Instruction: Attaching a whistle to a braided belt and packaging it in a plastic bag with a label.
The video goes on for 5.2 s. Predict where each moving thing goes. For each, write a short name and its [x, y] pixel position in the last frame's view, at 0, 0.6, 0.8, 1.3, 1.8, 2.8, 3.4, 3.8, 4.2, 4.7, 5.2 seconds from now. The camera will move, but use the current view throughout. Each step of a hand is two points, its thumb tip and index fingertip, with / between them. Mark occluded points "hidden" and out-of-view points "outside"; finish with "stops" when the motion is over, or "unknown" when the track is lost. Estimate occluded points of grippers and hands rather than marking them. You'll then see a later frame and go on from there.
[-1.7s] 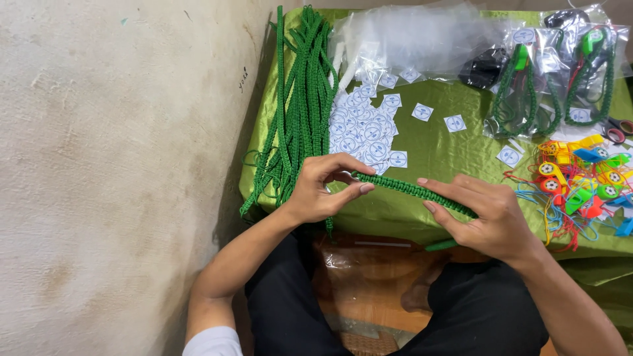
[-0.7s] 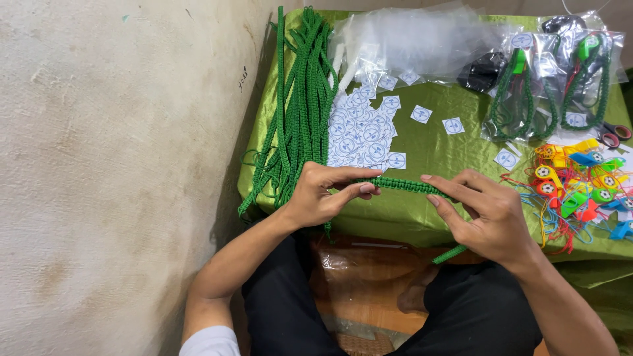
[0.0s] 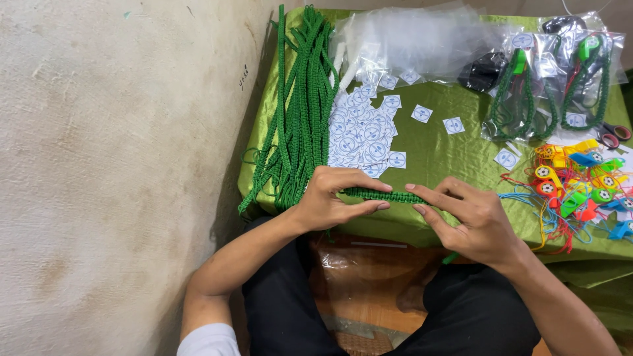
green braided belt: [400, 197] [406, 200] [406, 200] [398, 196] [411, 190] [404, 184] [394, 175] [392, 178] [366, 187] [366, 188] [380, 186]
left hand: [383, 207]/[387, 191] [379, 209]/[390, 196] [380, 207]/[389, 194] [377, 202]/[376, 186] [366, 189]/[376, 178] [362, 173]/[385, 167] [348, 160]/[381, 167] [355, 169]/[384, 167] [387, 201]/[395, 184] [386, 202]/[392, 185] [383, 197]/[390, 180]
right hand: [423, 209]/[409, 189] [424, 211]/[411, 190] [424, 211]/[411, 191] [419, 202]/[412, 190] [445, 203]/[436, 182] [440, 203]/[434, 181] [449, 192]/[447, 176] [444, 195]/[442, 178] [421, 200]/[414, 184] [421, 201]/[413, 184] [439, 201]/[429, 181]

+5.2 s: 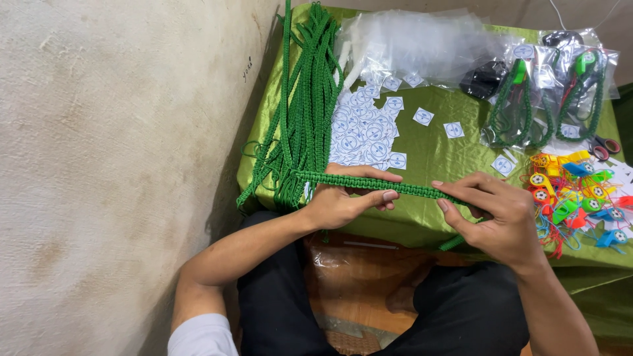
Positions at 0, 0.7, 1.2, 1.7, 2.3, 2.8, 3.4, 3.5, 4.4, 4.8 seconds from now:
green braided belt: [388, 186] [390, 186] [371, 181] [385, 184] [388, 183] [380, 179] [372, 174] [371, 173] [361, 175] [358, 177]
left hand: [391, 197]/[400, 180] [381, 181]/[397, 177] [392, 198]/[402, 173] [393, 198]/[398, 181] [391, 196]/[396, 178] [388, 196]/[393, 172] [383, 185]/[388, 172] [382, 183]/[388, 172] [392, 188]/[392, 173] [395, 194]/[397, 177]
right hand: [446, 204]/[438, 184] [443, 205]/[437, 187] [439, 203]/[434, 187] [444, 207]/[438, 187] [447, 208]/[442, 186] [444, 209]/[440, 188] [452, 203]/[451, 183] [454, 202]/[452, 182] [441, 203]/[438, 184] [434, 204]/[431, 186]

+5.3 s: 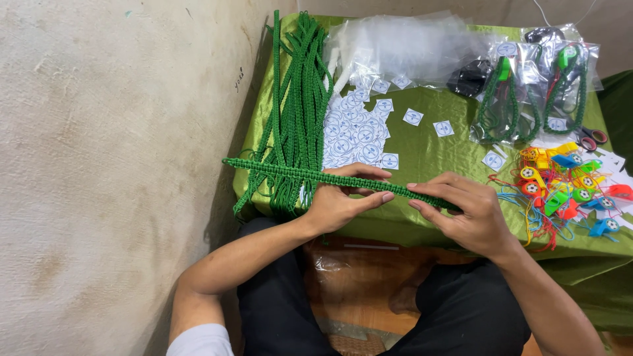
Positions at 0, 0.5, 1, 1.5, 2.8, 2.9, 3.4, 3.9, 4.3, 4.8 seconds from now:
green braided belt: [342, 181] [343, 180] [339, 179] [340, 175] [350, 182] [348, 184] [348, 183] [347, 177] [346, 188] [362, 172]
left hand: [389, 197]/[387, 174] [384, 195]/[384, 180] [384, 196]/[383, 185] [382, 191]/[381, 180] [387, 190]/[386, 179] [388, 193]/[388, 181] [390, 195]/[391, 183] [385, 188]/[384, 177] [390, 198]/[391, 185] [375, 180]/[377, 171]
right hand: [415, 199]/[412, 191] [427, 203]/[420, 190] [435, 208]/[427, 188] [444, 208]/[437, 188] [434, 198]/[428, 192] [434, 196]/[428, 194] [428, 191]/[426, 192] [432, 203]/[427, 197] [429, 192]/[429, 191] [452, 201]/[447, 187]

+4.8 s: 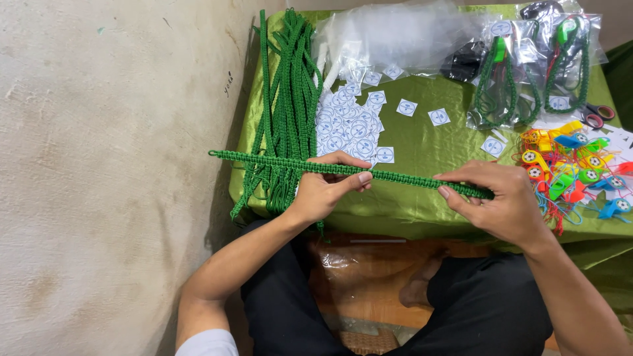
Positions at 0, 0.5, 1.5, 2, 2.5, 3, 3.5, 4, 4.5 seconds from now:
green braided belt: [352, 171] [336, 166] [341, 177] [352, 183] [366, 173] [378, 181] [376, 184] [375, 181] [369, 174]
left hand: [366, 179]/[368, 169] [359, 175]/[361, 166] [365, 187]/[369, 173] [373, 194]/[377, 180] [359, 181]/[363, 169] [364, 191]/[367, 176] [363, 193]/[366, 178] [365, 192]/[365, 176] [357, 183]/[360, 172]
right hand: [447, 194]/[440, 180] [456, 201]/[443, 179] [463, 200]/[461, 181] [460, 210]/[458, 192] [477, 202]/[480, 185] [475, 206]/[482, 188] [475, 206]/[478, 186] [473, 203]/[478, 184] [484, 202]/[487, 181]

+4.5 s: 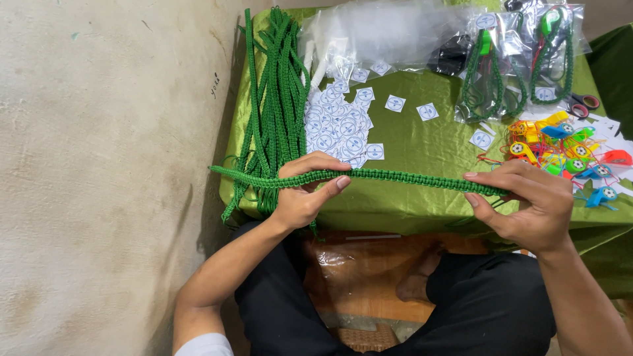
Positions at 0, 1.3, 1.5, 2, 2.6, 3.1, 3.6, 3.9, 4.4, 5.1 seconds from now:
green braided belt: [356, 173] [311, 164] [313, 174] [341, 207] [345, 202] [349, 198] [350, 194] [347, 192] [339, 202] [341, 198]
left hand: [345, 183]/[347, 171] [327, 159]/[326, 171] [347, 178]/[348, 166] [399, 220]/[404, 197] [380, 212]/[387, 198] [368, 207]/[374, 195] [365, 204]/[369, 187] [364, 202]/[367, 184] [372, 210]/[378, 195] [361, 207]/[366, 190]
right hand: [471, 196]/[474, 175] [446, 198]/[444, 181] [442, 202]/[438, 183] [417, 211]/[414, 201] [429, 213]/[424, 195] [435, 209]/[434, 189] [441, 205]/[439, 187] [445, 203]/[441, 187] [414, 218]/[408, 194] [430, 204]/[425, 190]

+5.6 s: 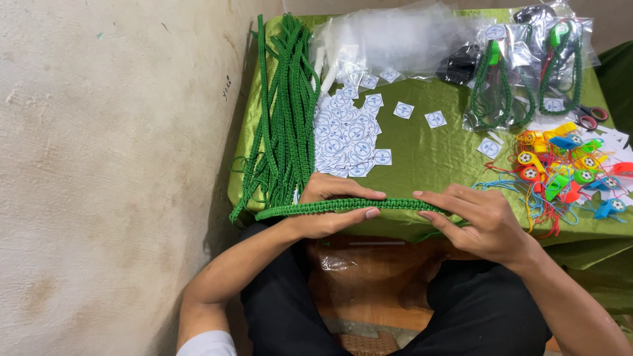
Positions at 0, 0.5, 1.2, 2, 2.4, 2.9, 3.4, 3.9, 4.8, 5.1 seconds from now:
green braided belt: [346, 204] [341, 202] [350, 201] [338, 208] [336, 207] [333, 198] [333, 196] [327, 188] [335, 182] [347, 178]
left hand: [372, 213]/[381, 198] [373, 210]/[383, 196] [375, 212]/[384, 195] [379, 217]/[388, 201] [378, 217]/[387, 203] [369, 207]/[377, 193] [366, 206]/[372, 192] [354, 201]/[359, 185] [341, 194]/[343, 175] [347, 192]/[348, 172]
right hand: [429, 215]/[418, 197] [424, 209]/[410, 187] [435, 207]/[430, 189] [426, 216]/[417, 200] [428, 217]/[417, 202] [435, 212]/[426, 196] [439, 211]/[431, 195] [446, 210]/[439, 191] [461, 199]/[458, 180] [455, 200]/[450, 181]

